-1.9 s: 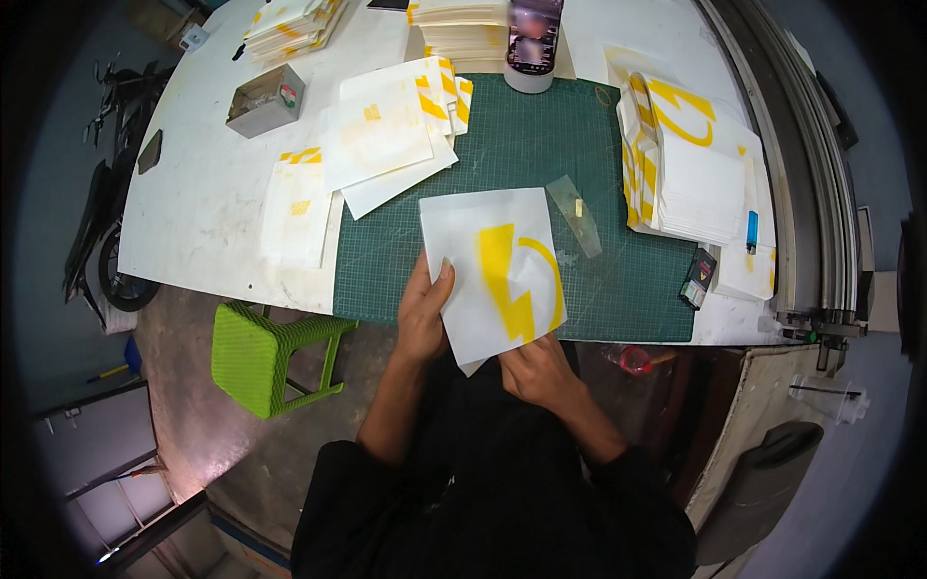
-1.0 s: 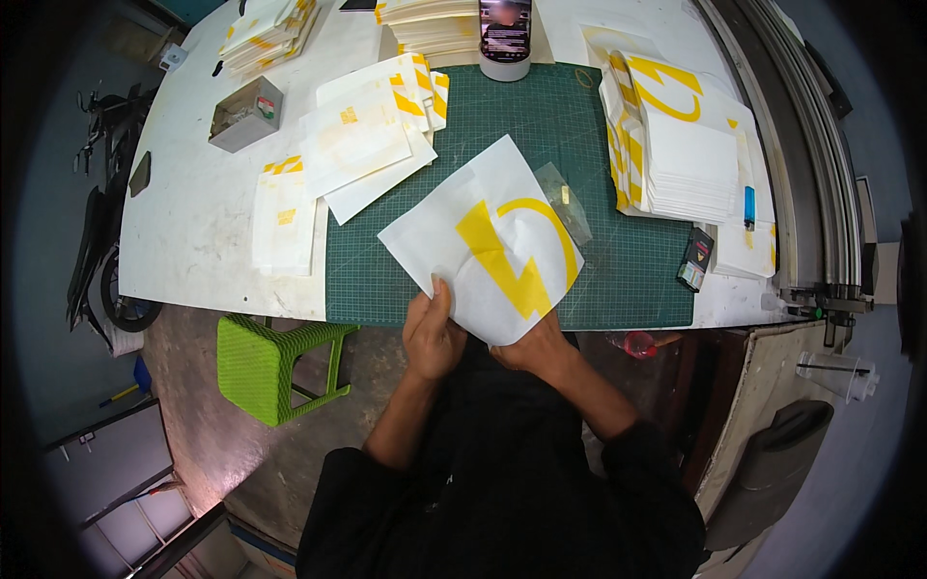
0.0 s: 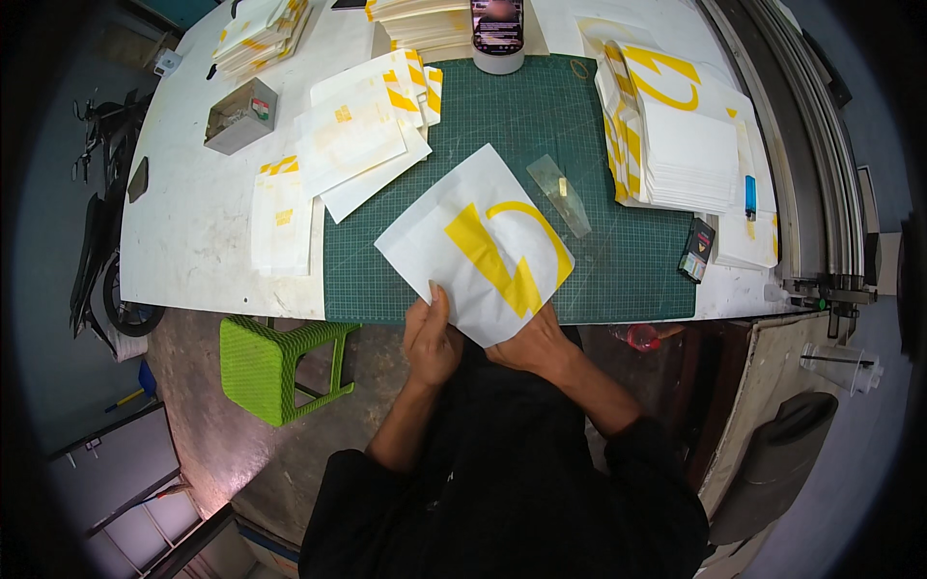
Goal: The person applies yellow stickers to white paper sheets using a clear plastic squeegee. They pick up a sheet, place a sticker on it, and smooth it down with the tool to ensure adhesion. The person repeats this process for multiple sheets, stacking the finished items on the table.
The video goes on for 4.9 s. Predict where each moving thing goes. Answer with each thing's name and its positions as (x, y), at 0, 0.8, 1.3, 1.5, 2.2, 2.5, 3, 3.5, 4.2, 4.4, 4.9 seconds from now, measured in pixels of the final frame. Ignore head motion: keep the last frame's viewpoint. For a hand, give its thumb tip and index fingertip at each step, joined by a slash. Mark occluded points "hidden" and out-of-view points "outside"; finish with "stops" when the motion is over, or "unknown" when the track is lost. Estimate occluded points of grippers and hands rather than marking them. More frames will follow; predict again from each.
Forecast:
white paper bag with yellow logo: (479, 246) (482, 250) (483, 256) (485, 257) (490, 261) (493, 262) (493, 263) (480, 254) (458, 240) stops
right hand: (471, 319)/(453, 282) (474, 324)/(455, 289) (477, 325)/(456, 288) (478, 327)/(457, 285) (485, 334)/(464, 289) (485, 335)/(468, 289) (486, 334)/(471, 287) (501, 318)/(501, 295) (556, 314)/(565, 300) (553, 314)/(561, 301) (552, 316)/(556, 305)

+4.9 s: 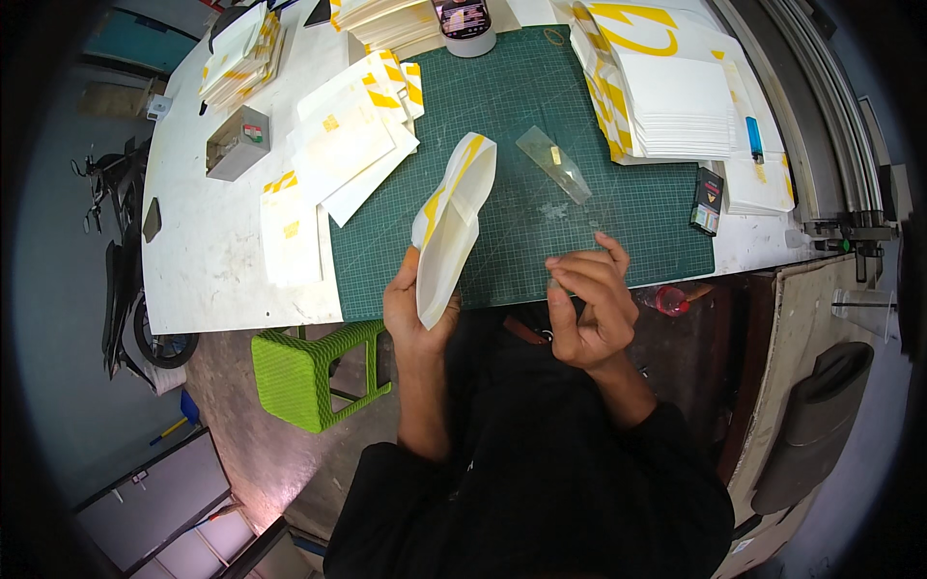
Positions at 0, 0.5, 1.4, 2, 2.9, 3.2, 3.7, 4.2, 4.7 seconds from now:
white paper bag with yellow logo: (452, 226) (431, 236) (455, 228) (470, 222) (479, 231) (473, 236) (474, 294) (495, 271) (502, 270)
left hand: (407, 257)/(433, 222) (410, 253)/(435, 219) (403, 260)/(435, 220) (410, 252)/(434, 235) (438, 271)/(451, 252) (426, 286)/(432, 256) (492, 243)/(478, 228) (507, 221)/(496, 223) (505, 221)/(496, 224)
right hand: (554, 286)/(556, 274) (546, 295)/(549, 284) (548, 298)/(550, 289) (566, 262)/(566, 244) (563, 299)/(529, 229) (545, 259)/(516, 235) (545, 281)/(508, 259) (529, 266)/(506, 240) (521, 261)/(510, 237)

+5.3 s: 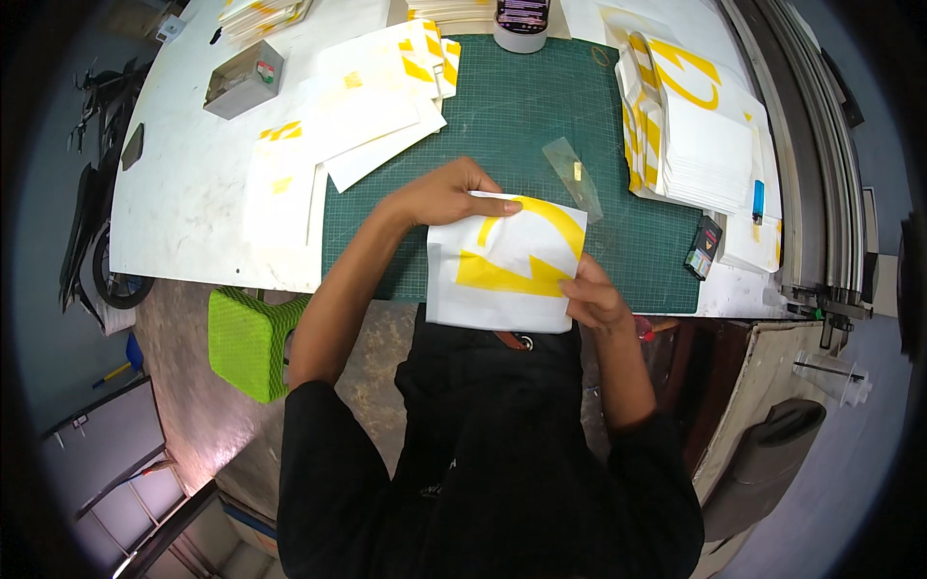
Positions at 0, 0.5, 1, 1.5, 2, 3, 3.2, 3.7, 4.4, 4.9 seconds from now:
white paper bag with yellow logo: (505, 263) (510, 275) (507, 269) (509, 289) (499, 274) (499, 235) (500, 239) (505, 230) (504, 229) (508, 270)
left hand: (518, 210)/(502, 222) (525, 220)/(512, 236) (517, 215)/(503, 229) (529, 233)/(508, 248) (503, 224)/(479, 234) (416, 169)/(399, 128) (416, 198)/(397, 182) (440, 224)/(427, 203) (447, 233)/(451, 228) (443, 298)/(456, 276)
right hand: (559, 283)/(529, 244) (564, 295)/(525, 245) (561, 288)/(523, 244) (564, 289)/(516, 249) (533, 323)/(511, 281) (559, 277)/(557, 269) (556, 251)/(554, 246) (564, 259)/(562, 250) (563, 246)/(561, 233) (564, 301)/(561, 287)

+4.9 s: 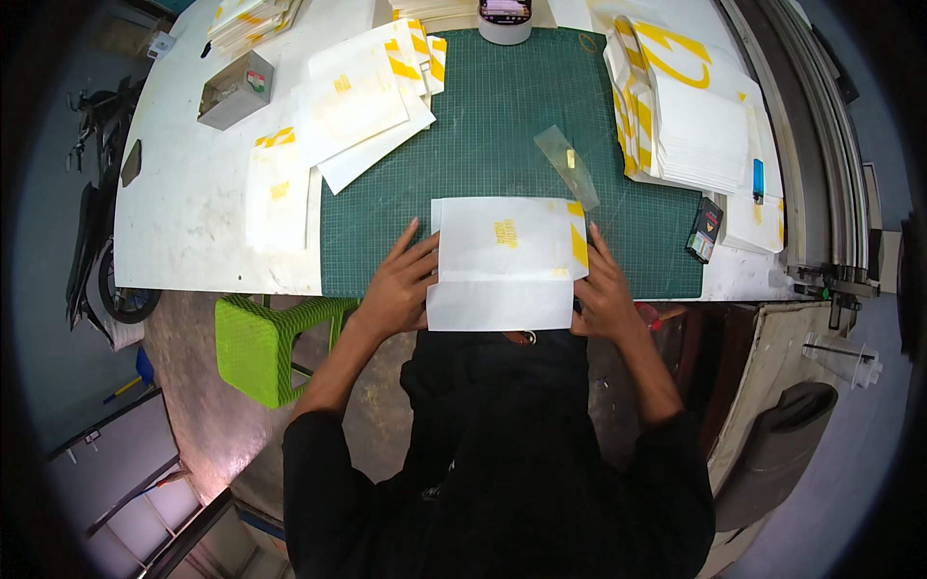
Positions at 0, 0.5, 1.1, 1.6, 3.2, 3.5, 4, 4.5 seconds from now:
white paper bag with yellow logo: (507, 263) (501, 200) (500, 192) (499, 191) (497, 181) stops
left hand: (444, 295)/(456, 272) (449, 234)/(425, 205) (509, 288)/(497, 240) (515, 286)/(495, 233) (495, 266)/(481, 221) (487, 264)/(466, 218) stops
right hand: (565, 292)/(562, 278) (549, 235)/(568, 212) (545, 227)/(569, 200) (579, 231)/(594, 201) (515, 266)/(524, 231) stops

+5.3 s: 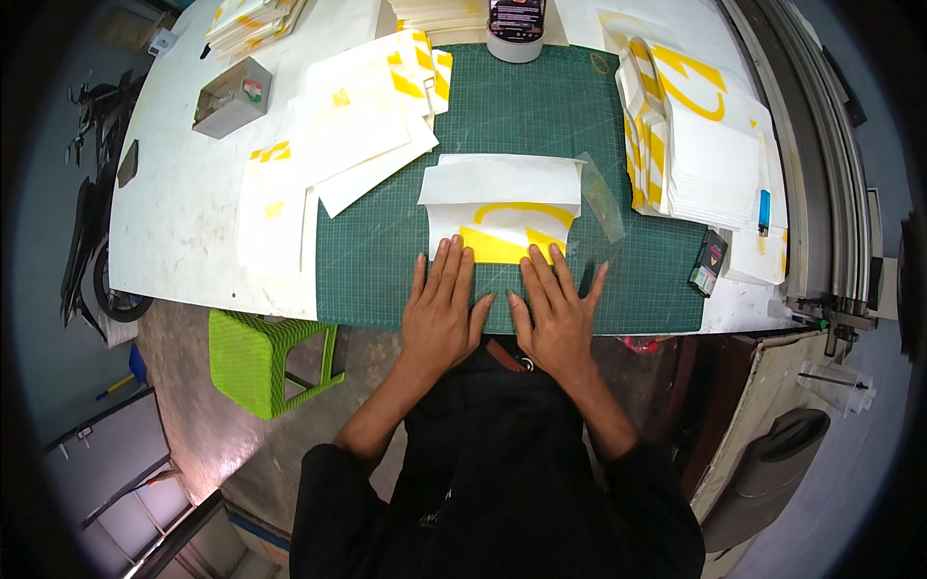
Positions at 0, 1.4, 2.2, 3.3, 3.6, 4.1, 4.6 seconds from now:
white paper bag with yellow logo: (500, 208) (498, 207) (500, 207) (553, 204) (547, 206) (527, 245) (511, 241)
right hand: (515, 298)/(526, 264) (523, 296)/(532, 263) (566, 262)/(589, 262) (555, 291)/(569, 259) (563, 295)/(577, 265) (629, 224)/(592, 156) (562, 178)/(560, 149)

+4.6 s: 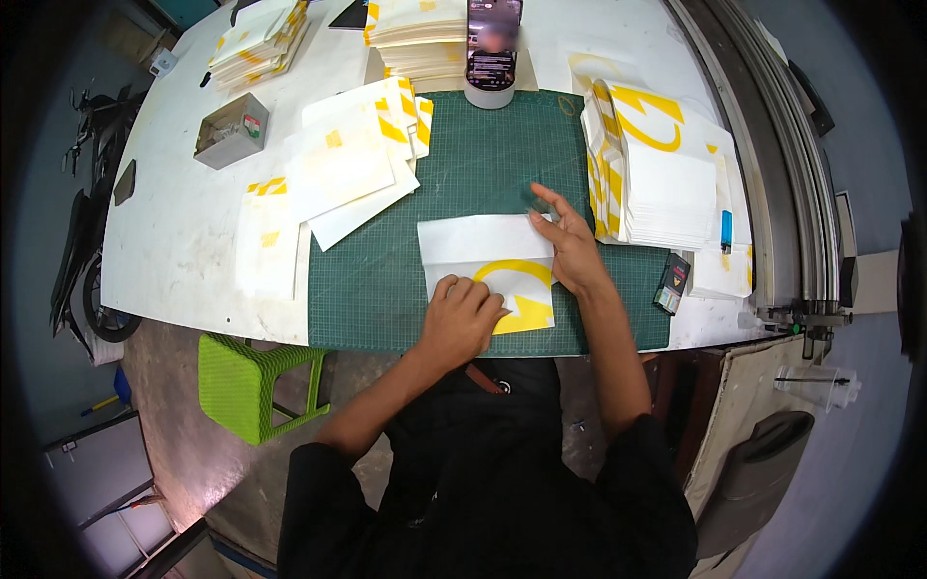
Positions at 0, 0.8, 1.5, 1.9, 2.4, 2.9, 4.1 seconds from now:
white paper bag with yellow logo: (487, 274) (492, 277) (490, 276) (489, 278) (493, 275) (519, 250) (478, 260)
left hand: (502, 315)/(497, 298) (488, 294)/(464, 235) (472, 343)/(464, 230) (470, 344)/(457, 228) (451, 346)/(440, 231) (432, 330)/(389, 272) (441, 277)/(426, 255)
right hand: (532, 215)/(532, 188) (516, 317)/(521, 270) (511, 329)/(501, 224) (507, 303)/(525, 214) (498, 342)/(511, 248) (552, 287)/(584, 251) (546, 270)/(558, 254)

